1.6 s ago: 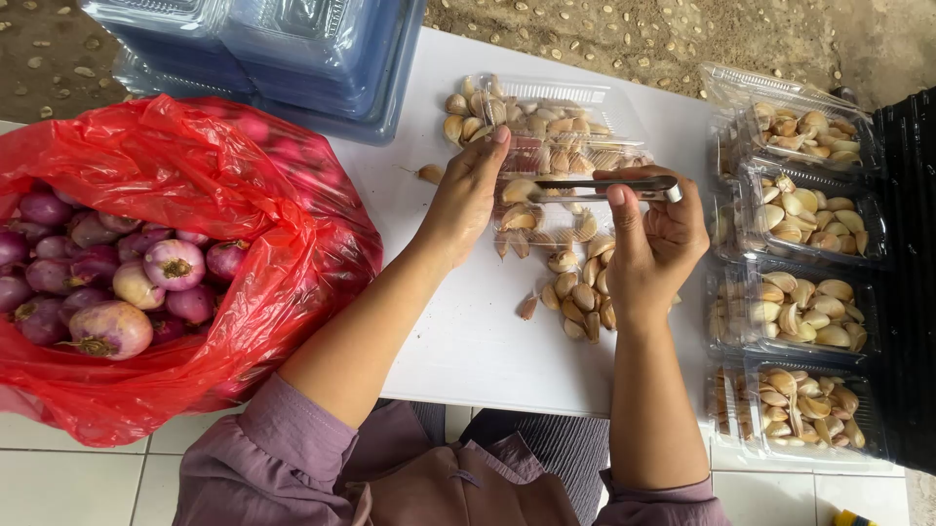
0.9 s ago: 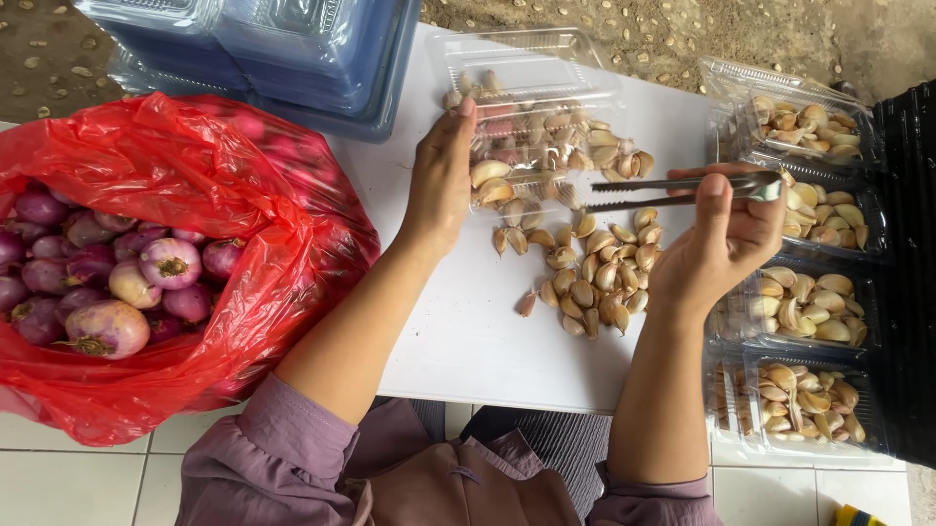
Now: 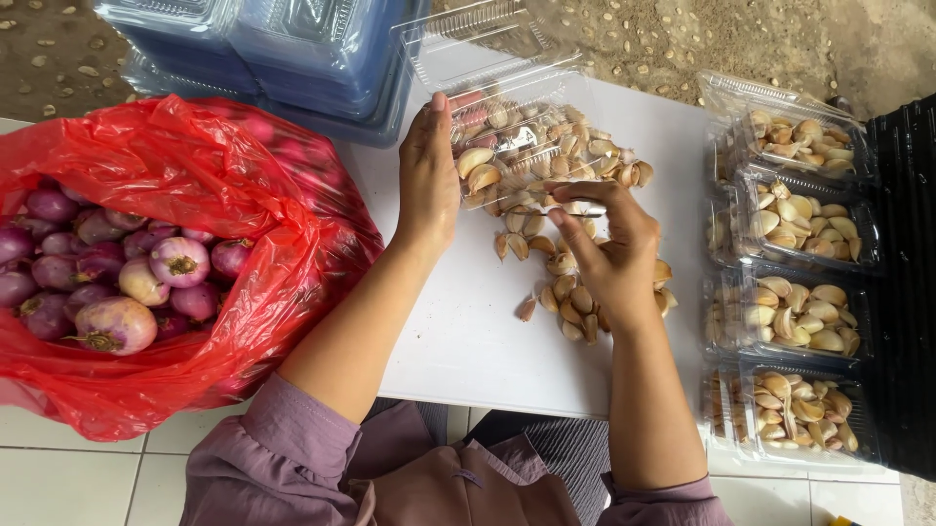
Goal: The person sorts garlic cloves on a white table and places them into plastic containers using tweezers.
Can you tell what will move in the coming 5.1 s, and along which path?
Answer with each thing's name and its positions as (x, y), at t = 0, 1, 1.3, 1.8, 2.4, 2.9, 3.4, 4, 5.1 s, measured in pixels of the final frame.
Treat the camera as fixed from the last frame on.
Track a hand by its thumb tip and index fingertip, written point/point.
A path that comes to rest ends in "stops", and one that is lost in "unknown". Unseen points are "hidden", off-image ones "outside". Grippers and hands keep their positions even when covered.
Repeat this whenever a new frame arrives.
clear plastic clamshell container: (500, 110) (496, 106) (518, 115) (561, 156) (542, 126) (528, 116) (520, 114) (530, 122) (547, 127)
metal tweezers: (582, 207) (584, 198) (653, 190) (597, 180) (712, 197) (590, 209) (560, 207) (638, 188) (635, 184)
orange-tinted garlic clove: (483, 178) (481, 174) (490, 187) (515, 217) (501, 194) (497, 185) (494, 179) (492, 191) (498, 196)
pale garlic clove: (472, 159) (469, 155) (482, 167) (512, 197) (495, 174) (489, 166) (485, 161) (486, 171) (494, 178)
large cream garlic clove: (515, 221) (508, 226) (557, 200) (513, 177) (495, 153) (486, 145) (481, 141) (486, 151) (494, 156)
whitish garlic clove: (532, 225) (532, 225) (532, 225) (532, 225) (532, 225) (532, 225) (512, 225) (545, 200) (542, 187)
left hand: (438, 102)/(482, 100) (432, 99)/(478, 98) (454, 111)/(488, 117) (509, 121)/(534, 149) (471, 118)/(498, 135) (462, 110)/(495, 113) (454, 106)/(486, 108) (462, 112)/(495, 121) (475, 115)/(505, 128)
right hand: (549, 216)/(563, 195) (579, 201)/(595, 177) (682, 189)/(692, 177) (601, 189)/(617, 180) (756, 188)/(767, 186) (574, 210)/(594, 193) (555, 204)/(568, 189) (660, 180)/(670, 172) (640, 187)/(664, 169)

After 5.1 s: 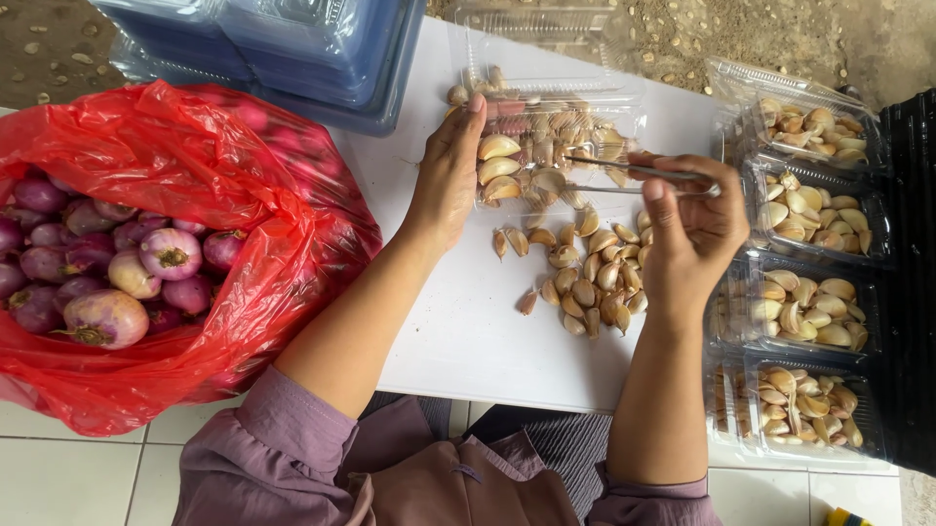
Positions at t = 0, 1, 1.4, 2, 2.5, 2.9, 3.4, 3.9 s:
clear plastic clamshell container: (553, 117) (529, 107) (523, 105) (522, 105) (522, 105) (533, 114) (554, 122) (523, 109)
metal tweezers: (643, 177) (576, 217) (557, 224) (591, 209) (542, 228) (640, 196) (648, 193) (586, 219)
orange-tinted garlic clove: (502, 188) (493, 175) (490, 173) (490, 172) (489, 174) (494, 185) (502, 194) (492, 181)
pale garlic clove: (497, 169) (486, 156) (482, 153) (481, 153) (480, 154) (490, 164) (500, 174) (485, 161)
large cream garlic clove: (497, 148) (483, 136) (479, 133) (480, 133) (479, 134) (488, 143) (500, 152) (482, 141)
whitish garlic clove: (548, 180) (536, 156) (533, 153) (533, 153) (532, 155) (540, 173) (550, 186) (537, 164)
small tan garlic clove: (516, 240) (516, 240) (517, 241) (517, 238) (515, 237) (554, 198) (534, 197) (521, 181)
left hand: (479, 105)/(510, 118) (455, 99)/(490, 107) (452, 98)/(484, 100) (450, 98)/(466, 92) (448, 100)/(469, 93) (462, 103)/(497, 108) (480, 109)/(505, 138) (455, 103)/(489, 105)
right hand: (649, 181)/(673, 162) (563, 218)/(577, 197) (547, 224)/(565, 199) (600, 199)/(614, 187) (529, 231)/(546, 210) (659, 189)/(678, 184) (667, 190)/(686, 184) (574, 223)/(588, 199)

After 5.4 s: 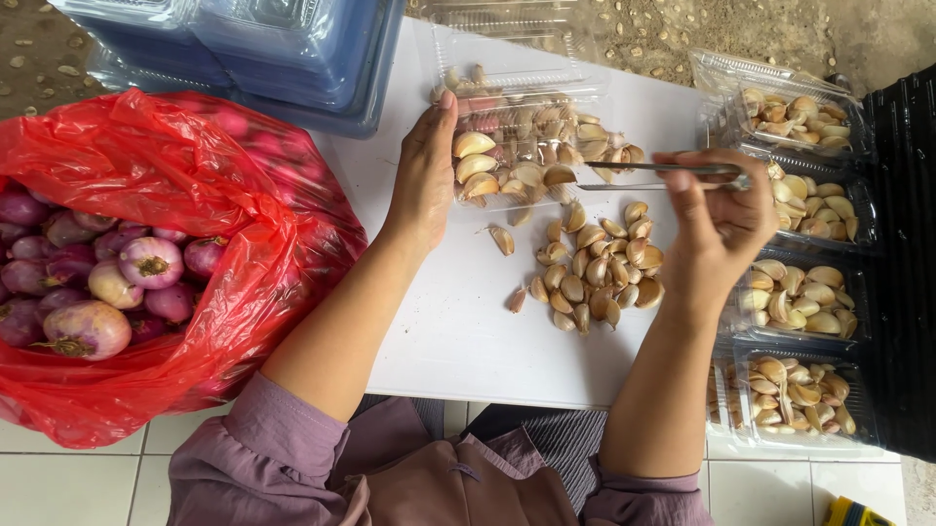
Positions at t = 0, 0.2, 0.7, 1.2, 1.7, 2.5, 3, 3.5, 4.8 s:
clear plastic clamshell container: (518, 111) (508, 107) (496, 105) (495, 105) (498, 106) (534, 135) (532, 137) (548, 141) (517, 119)
metal tweezers: (663, 175) (694, 186) (609, 181) (640, 175) (634, 172) (646, 170) (662, 163) (611, 178) (594, 223)
orange-tinted garlic clove: (480, 186) (476, 180) (473, 177) (471, 176) (472, 177) (488, 203) (487, 203) (493, 209) (478, 188)
pale garlic clove: (474, 165) (470, 161) (463, 158) (461, 157) (463, 158) (485, 182) (484, 182) (491, 188) (472, 169)
large cream garlic clove: (472, 143) (467, 140) (459, 137) (458, 137) (459, 138) (487, 160) (485, 160) (494, 167) (471, 147)
whitish garlic clove: (528, 172) (522, 164) (516, 157) (514, 156) (515, 157) (535, 199) (534, 198) (539, 209) (524, 176)
small tan garlic clove: (513, 187) (506, 178) (504, 173) (504, 172) (504, 173) (517, 209) (516, 209) (522, 218) (509, 190)
golden garlic clove: (559, 175) (553, 164) (546, 154) (546, 154) (547, 156) (565, 206) (565, 204) (569, 218) (555, 179)
beige garlic clove: hidden (562, 192) (562, 192) (580, 181) (584, 181) (565, 178) (575, 165) (527, 184) (508, 157)
left hand: (447, 101)/(481, 119) (438, 101)/(468, 100) (426, 98)/(457, 100) (423, 98)/(444, 94) (425, 98)/(461, 99) (482, 103)/(507, 130) (465, 115)/(486, 133) (483, 119)/(495, 149) (446, 107)/(483, 116)
right hand: (669, 172)/(699, 158) (716, 173)/(738, 168) (614, 171)/(631, 161) (645, 158)/(661, 158) (635, 163)/(651, 158) (674, 153)/(680, 152) (673, 153)/(688, 151) (618, 169)/(631, 166) (590, 228)/(597, 210)

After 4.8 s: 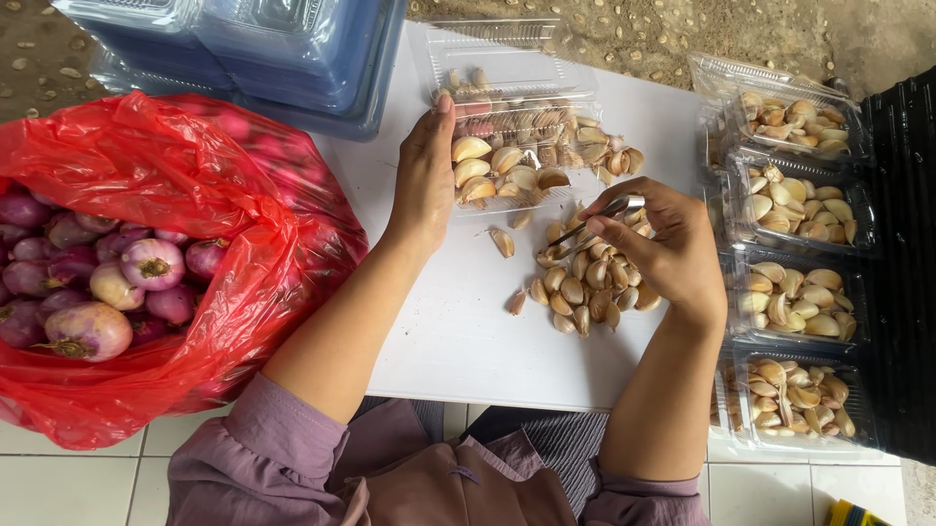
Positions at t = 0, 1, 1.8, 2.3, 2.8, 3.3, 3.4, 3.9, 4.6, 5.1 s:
clear plastic clamshell container: (515, 120) (546, 144) (539, 136) (529, 121) (529, 115) (531, 121) (530, 122) (529, 124) (533, 132) (528, 132)
metal tweezers: (592, 224) (643, 172) (708, 174) (623, 228) (703, 221) (670, 205) (689, 221) (690, 205) (696, 254) (706, 264)
orange-tinted garlic clove: (477, 188) (494, 211) (489, 201) (483, 188) (484, 188) (488, 191) (487, 191) (483, 194) stops
pale garlic clove: (471, 169) (491, 191) (485, 180) (477, 167) (478, 169) (483, 172) (482, 171) (479, 175) stops
large cream garlic clove: (469, 148) (494, 171) (486, 159) (477, 145) (478, 148) (483, 150) (483, 150) (479, 153) stops
whitish garlic clove: (522, 177) (539, 211) (536, 197) (531, 178) (533, 179) (537, 182) (536, 182) (533, 185) stops
small tan garlic clove: (507, 190) (522, 219) (520, 207) (515, 189) (518, 191) (521, 194) stops
golden garlic clove: (553, 180) (570, 220) (569, 203) (565, 179) (566, 181) (569, 185) stops
beige garlic clove: (506, 158) (529, 188) (524, 175) (515, 157) (517, 158) (521, 162) (521, 162) (517, 165) stops
yellowish garlic clove: (550, 254) (538, 172) (522, 154) (511, 137) (516, 138) (521, 143) (520, 143) (516, 146) stops
brown garlic clove: hidden hidden hidden hidden hidden hidden hidden (663, 285) (651, 263) (645, 265)
left hand: (445, 107)/(481, 117) (483, 119)/(501, 143) (468, 115)/(502, 136) (454, 102)/(491, 115) (451, 101)/(492, 110) (459, 107)/(499, 116) (459, 107)/(497, 115) (453, 108)/(493, 114) (460, 115)/(502, 121) (453, 116)/(497, 119)
right hand: (588, 228)/(595, 210) (651, 168)/(665, 164) (745, 170)/(758, 166) (631, 230)/(642, 202) (714, 188)/(720, 209) (672, 175)/(682, 180) (699, 183)/(702, 214) (705, 166)/(715, 180) (711, 233)/(724, 246) (718, 244)/(739, 261)

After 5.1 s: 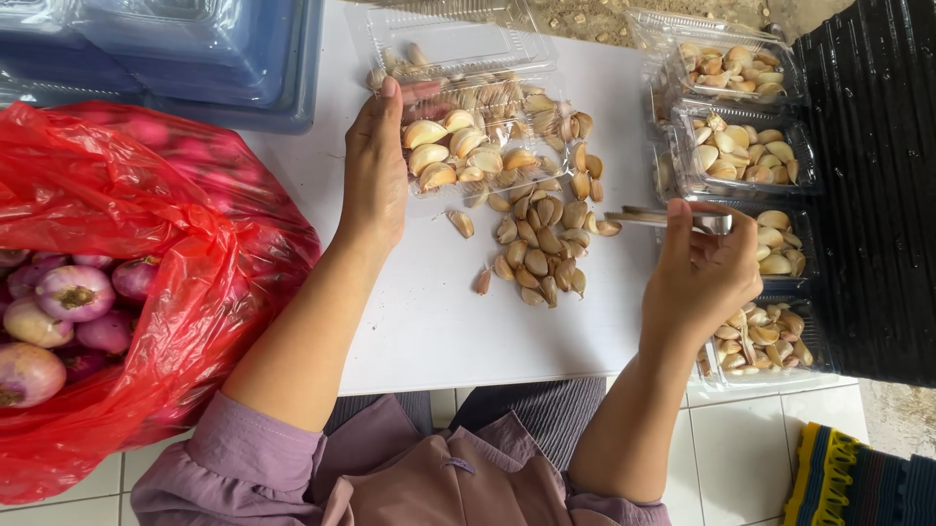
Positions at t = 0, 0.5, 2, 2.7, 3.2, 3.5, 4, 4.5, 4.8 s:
clear plastic clamshell container: (471, 99) (470, 97) (500, 124) (513, 138) (509, 137) (510, 139) (505, 134) (490, 119) (486, 117)
metal tweezers: (667, 219) (661, 222) (616, 184) (591, 199) (572, 212) (579, 219) (622, 211) (669, 218) (632, 205)
orange-tinted garlic clove: (436, 177) (435, 173) (448, 199) (453, 206) (449, 206) (451, 208) (448, 202) (441, 192) (438, 189)
pale garlic clove: (427, 156) (426, 153) (445, 177) (453, 184) (449, 185) (451, 186) (446, 181) (437, 171) (433, 167)
large cream garlic clove: (424, 133) (422, 131) (448, 155) (458, 162) (454, 163) (457, 164) (451, 159) (438, 148) (433, 144)
whitish garlic clove: (486, 161) (485, 158) (494, 198) (500, 211) (496, 212) (498, 214) (495, 207) (488, 189) (486, 183)
small tan garlic clove: (469, 174) (469, 171) (478, 206) (482, 218) (479, 219) (481, 221) (478, 215) (472, 200) (470, 195)
golden garlic clove: (519, 159) (517, 157) (525, 207) (527, 224) (524, 224) (526, 227) (525, 220) (523, 196) (521, 189)
beige garlic clove: (467, 142) (465, 139) (485, 175) (490, 187) (486, 188) (489, 189) (485, 183) (476, 166) (473, 161)
yellowish garlic clove: (458, 120) (456, 117) (482, 153) (493, 167) (489, 167) (493, 168) (488, 162) (475, 145) (470, 139)
brown garlic clove: (607, 226) (594, 213) (532, 177) (530, 193) (524, 197) (530, 207) (523, 200) (516, 177) (513, 170)
left hand: (387, 88)/(437, 89) (386, 84)/(436, 92) (433, 97)/(467, 121) (443, 104)/(433, 147) (443, 104)/(433, 154) (449, 115)/(462, 154) (438, 105)/(483, 136) (419, 99)/(461, 112) (410, 94)/(426, 136)
right hand: (676, 197)/(698, 211) (671, 201)/(688, 214) (646, 173)/(653, 179) (576, 198)/(590, 192) (559, 223)/(570, 217) (560, 228)/(568, 219) (619, 210)/(664, 189) (677, 204)/(700, 203) (637, 197)/(650, 198)

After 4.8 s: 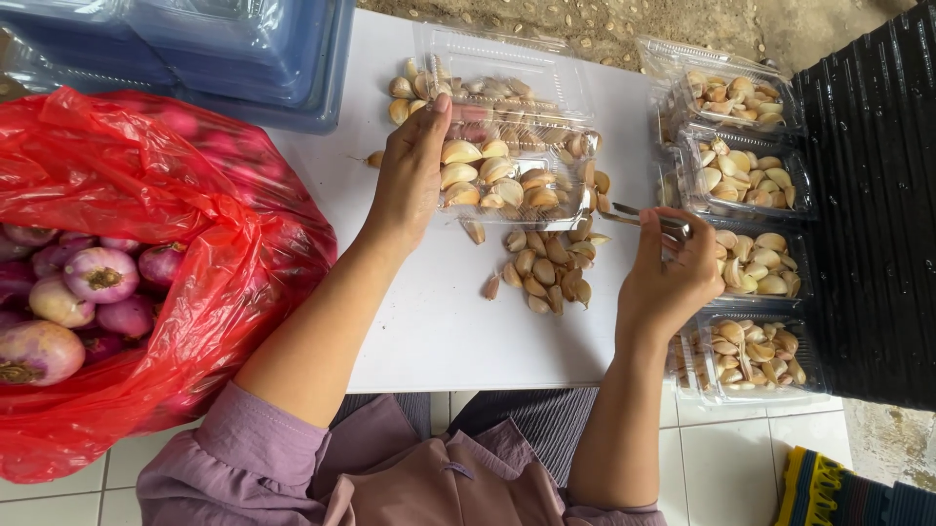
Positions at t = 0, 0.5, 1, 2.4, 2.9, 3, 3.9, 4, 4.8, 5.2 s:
clear plastic clamshell container: (512, 129) (514, 128) (514, 130) (506, 128) (523, 142) stops
metal tweezers: (643, 219) (678, 230) (637, 221) (646, 246) (638, 211) (620, 205) (638, 213) (647, 216) (609, 208) (628, 217)
large cream garlic clove: (459, 152) (463, 153) (461, 155) (458, 154) (474, 164) stops
whitish garlic clove: (507, 191) (509, 194) (507, 196) (506, 191) (515, 210) stops
golden garlic clove: (541, 199) (543, 200) (540, 202) (538, 197) (547, 220) stops
beige garlic clove: (496, 169) (498, 172) (495, 173) (494, 170) (505, 186) stops
yellowish garlic clove: (494, 149) (496, 151) (495, 152) (491, 150) (507, 166) stops
brown garlic clove: (535, 180) (537, 180) (533, 183) (531, 178) (541, 200) stops
slender garlic clove: (603, 203) (624, 194) (561, 190) (555, 184) hidden hidden hidden hidden hidden hidden
small pale garlic clove: (598, 238) (598, 238) (598, 238) (604, 239) (569, 180) (565, 179) (564, 190) stops
left hand: (441, 103)/(452, 144) (443, 105)/(467, 138) (449, 102)/(475, 125) (440, 107)/(460, 137) (468, 106)/(489, 146) (470, 107)/(481, 151) (465, 107)/(465, 158) (466, 108)/(466, 157) (462, 103)/(471, 151) (466, 105)/(484, 146)
right hand: (648, 212)/(661, 213) (689, 217)/(704, 228) (650, 214)/(664, 226) (643, 248)/(660, 241) (646, 201)/(670, 207) (621, 200)/(641, 204) (655, 205)/(668, 213) (669, 208)/(682, 216) (619, 201)/(636, 207) (637, 211)/(657, 216)

